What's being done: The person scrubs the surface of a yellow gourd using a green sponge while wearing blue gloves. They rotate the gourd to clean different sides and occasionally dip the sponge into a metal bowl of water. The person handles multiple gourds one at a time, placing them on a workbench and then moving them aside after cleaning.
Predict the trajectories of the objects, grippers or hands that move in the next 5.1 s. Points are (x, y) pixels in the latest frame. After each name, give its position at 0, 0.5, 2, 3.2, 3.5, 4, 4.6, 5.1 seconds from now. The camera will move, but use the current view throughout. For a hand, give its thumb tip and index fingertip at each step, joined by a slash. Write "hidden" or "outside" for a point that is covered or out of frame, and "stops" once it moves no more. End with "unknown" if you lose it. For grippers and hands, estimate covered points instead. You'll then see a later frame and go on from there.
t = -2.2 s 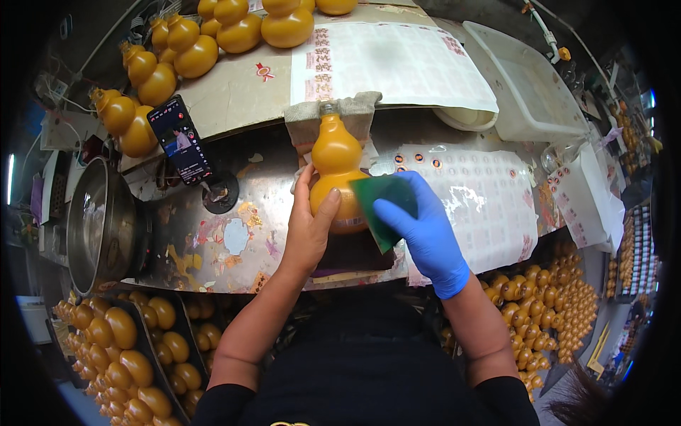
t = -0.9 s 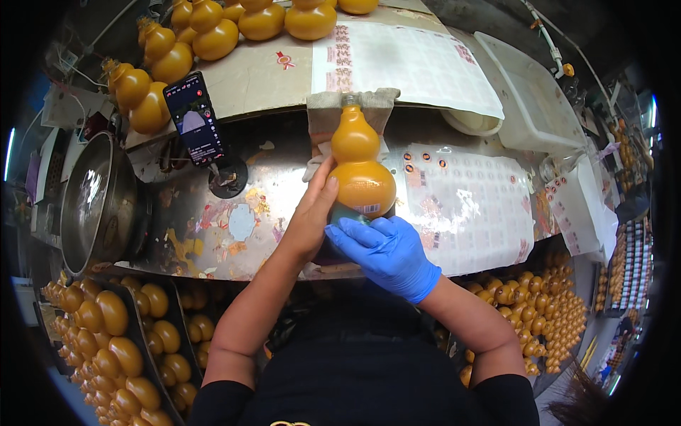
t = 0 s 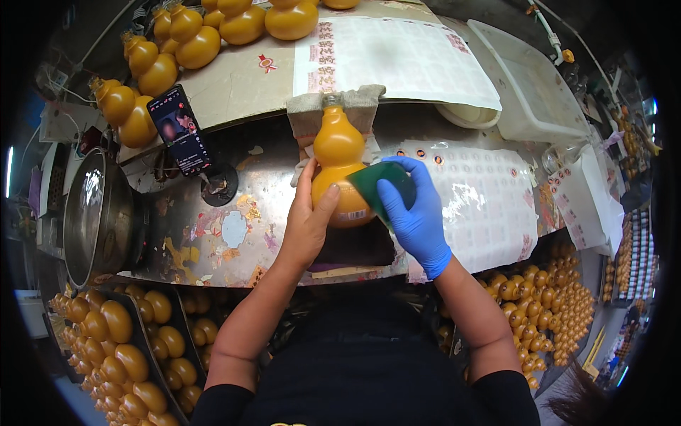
flat green scraper pad: (381, 187) (351, 164) (518, 280) (483, 243) (451, 242) (410, 241) (406, 244) (400, 246)
gold lettering decal: hidden hidden hidden hidden (335, 199) (342, 192) stops
left hand: (333, 185)/(319, 158) (312, 182)/(316, 160) (344, 222)/(311, 166) (343, 220)/(311, 168) (345, 224)/(315, 169) (334, 198)/(317, 162) (335, 210)/(316, 165) (331, 206)/(314, 165)
right hand: (380, 186)/(390, 161) (354, 163)/(346, 139) (531, 272)/(529, 265) (425, 212)/(400, 163) (357, 199)/(284, 174) (363, 193)/(369, 171) stops

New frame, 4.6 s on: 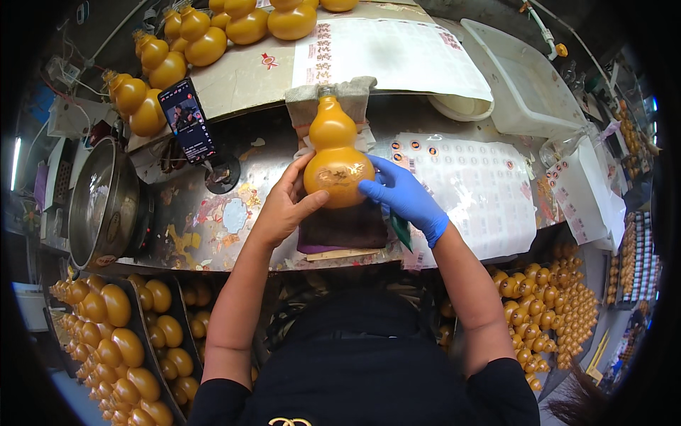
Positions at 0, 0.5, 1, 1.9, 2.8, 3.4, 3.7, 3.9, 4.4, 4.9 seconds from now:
flat green scraper pad: (400, 229) (394, 231) (393, 232) (392, 233) (380, 194) (381, 200) (388, 197) (378, 222) (327, 229) (392, 225)
left hand: (329, 192)/(313, 153) (325, 189)/(311, 153) (326, 191)/(312, 155) (326, 183)/(310, 153) (325, 179)/(306, 145) (319, 180)/(309, 150) (313, 174)/(310, 148) (312, 172)/(314, 149) (303, 166)/(313, 150) (332, 175)/(319, 149)
right hand: (360, 183)/(360, 158) (357, 182)/(360, 159) (356, 184)/(360, 161) (358, 180)/(360, 160) (376, 199)/(378, 182) (373, 204)/(382, 192) (381, 199)/(392, 185) (371, 220)/(374, 194) (331, 242)/(320, 213) (350, 173)/(362, 162)

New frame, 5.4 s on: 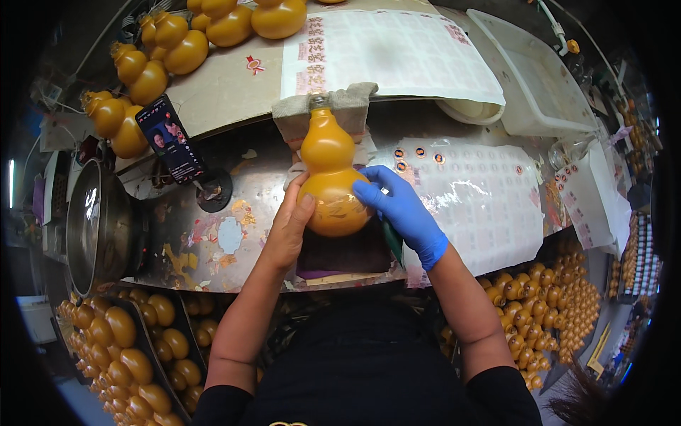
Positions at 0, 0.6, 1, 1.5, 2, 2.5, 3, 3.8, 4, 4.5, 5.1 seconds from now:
flat green scraper pad: (393, 241) (393, 255) (403, 240) (396, 246) (388, 249) (392, 245) (389, 241) (390, 247) (402, 227) (362, 206) (394, 193)
left hand: (308, 193)/(314, 173) (324, 215)/(306, 170) (317, 212)/(303, 170) (317, 209)/(306, 170) (313, 191)/(316, 168) (302, 188)/(314, 172) (308, 182)/(321, 169) (303, 198)/(310, 170) (302, 184)/(315, 165) (311, 183)/(310, 159) (294, 180)/(309, 163)
right hand: (355, 188)/(357, 181) (350, 212)/(355, 171) (369, 197)/(357, 173) (361, 201)/(355, 174) (354, 188)/(355, 177) (364, 183)/(354, 177) (360, 176)/(352, 177) (361, 192)/(359, 175) (401, 169)/(378, 178) (360, 212)/(375, 181) (393, 194)/(407, 173)

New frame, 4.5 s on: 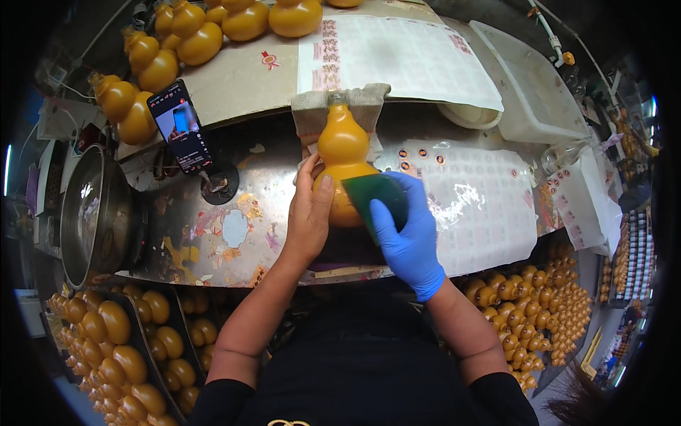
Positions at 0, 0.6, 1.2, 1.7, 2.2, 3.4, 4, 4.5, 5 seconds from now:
flat green scraper pad: (375, 198) (401, 189) (336, 221) (317, 243) (344, 155) (435, 187) (489, 276) (475, 292) (478, 300)
small round emblem decal: (514, 173) (514, 173) (514, 173) (514, 173) (514, 173) (514, 173) (485, 228) (477, 262) (475, 275)
gold lettering decal: (340, 194) (345, 193) (359, 197) (356, 193) (345, 192) stops
left hand: (325, 176)/(321, 155) (307, 173)/(319, 159) (324, 172)/(334, 158) (306, 164)/(328, 155) (292, 174)/(310, 160) (284, 193)/(277, 165) (284, 202)/(274, 173) (290, 202)/(283, 171) (286, 202)/(280, 173)
right hand: (373, 204)/(387, 175) (401, 189)/(413, 171) (353, 243)/(323, 213) (321, 254)/(304, 222) (356, 173)/(348, 152) (461, 177)/(441, 169) (493, 243)/(483, 226) (480, 258)/(475, 269) (475, 269)/(470, 273)

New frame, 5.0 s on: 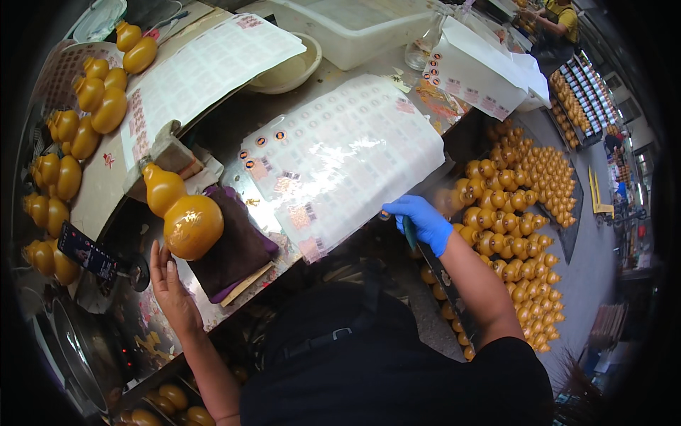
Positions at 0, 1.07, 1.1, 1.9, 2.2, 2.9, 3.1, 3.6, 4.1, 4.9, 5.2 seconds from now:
yellow gourd-shaped bottle: (181, 210) (189, 212) (191, 211) (193, 210) (194, 210) (193, 211) (194, 210) (194, 211) (195, 211) (197, 210) (203, 208)
flat green scraper pad: (411, 234) (223, 204) (225, 203) (234, 206) (233, 205) (234, 209) (235, 209) (231, 205) (233, 207) (238, 204) (241, 203)
small round emblem decal: (384, 215) (160, 196) (160, 196) (162, 195) (163, 193) (163, 194) (163, 195) (164, 195) (167, 194) (167, 193) (172, 190)
gold lettering decal: (191, 228) (203, 233) (206, 232) (207, 232) (208, 232) (207, 233) (208, 233) (208, 232) (211, 233) (212, 235) (218, 232)
left hand: (168, 263)/(156, 242) (165, 200)/(159, 184) (167, 200)/(160, 184) (162, 198)/(167, 184) (163, 197)/(167, 182) (164, 196)/(165, 183) (166, 196)/(166, 183) (163, 198)/(167, 184) (163, 188)/(173, 183) (167, 201)/(170, 183) (181, 197)/(177, 181)
right hand: (386, 208)/(385, 214) (177, 177)/(178, 175) (176, 176)/(181, 174) (168, 190)/(188, 189) (167, 184)/(188, 190) (167, 191)/(190, 189) (168, 193)/(191, 189) (170, 185)/(187, 191) (169, 183)/(191, 193) (177, 189)/(188, 185) (188, 194)/(189, 180)

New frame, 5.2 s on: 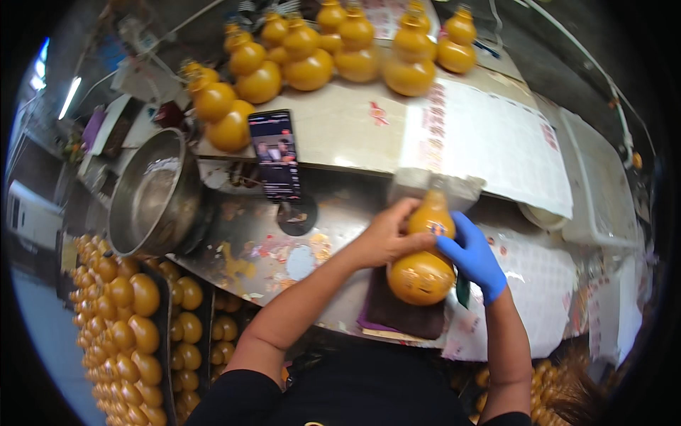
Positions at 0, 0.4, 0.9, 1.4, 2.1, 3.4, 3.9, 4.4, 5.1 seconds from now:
flat green scraper pad: (463, 289) (464, 285) (477, 236) (449, 207) (447, 207) (448, 212) (446, 201) (459, 207) (452, 210)
left hand: (433, 237)/(427, 209) (430, 237)/(430, 208) (432, 237)/(425, 206) (433, 228)/(424, 207) (422, 218)/(426, 210) (409, 212)/(426, 204) (435, 212)/(424, 209) (415, 199)/(424, 206) (424, 215)/(426, 206)
right hand: (435, 237)/(435, 219) (442, 242)/(438, 219) (492, 227)/(482, 216) (454, 208)/(453, 189) (451, 209)/(452, 190) (454, 215)/(451, 192) (450, 204)/(447, 184) (458, 211)/(463, 187) (452, 215)/(460, 191)

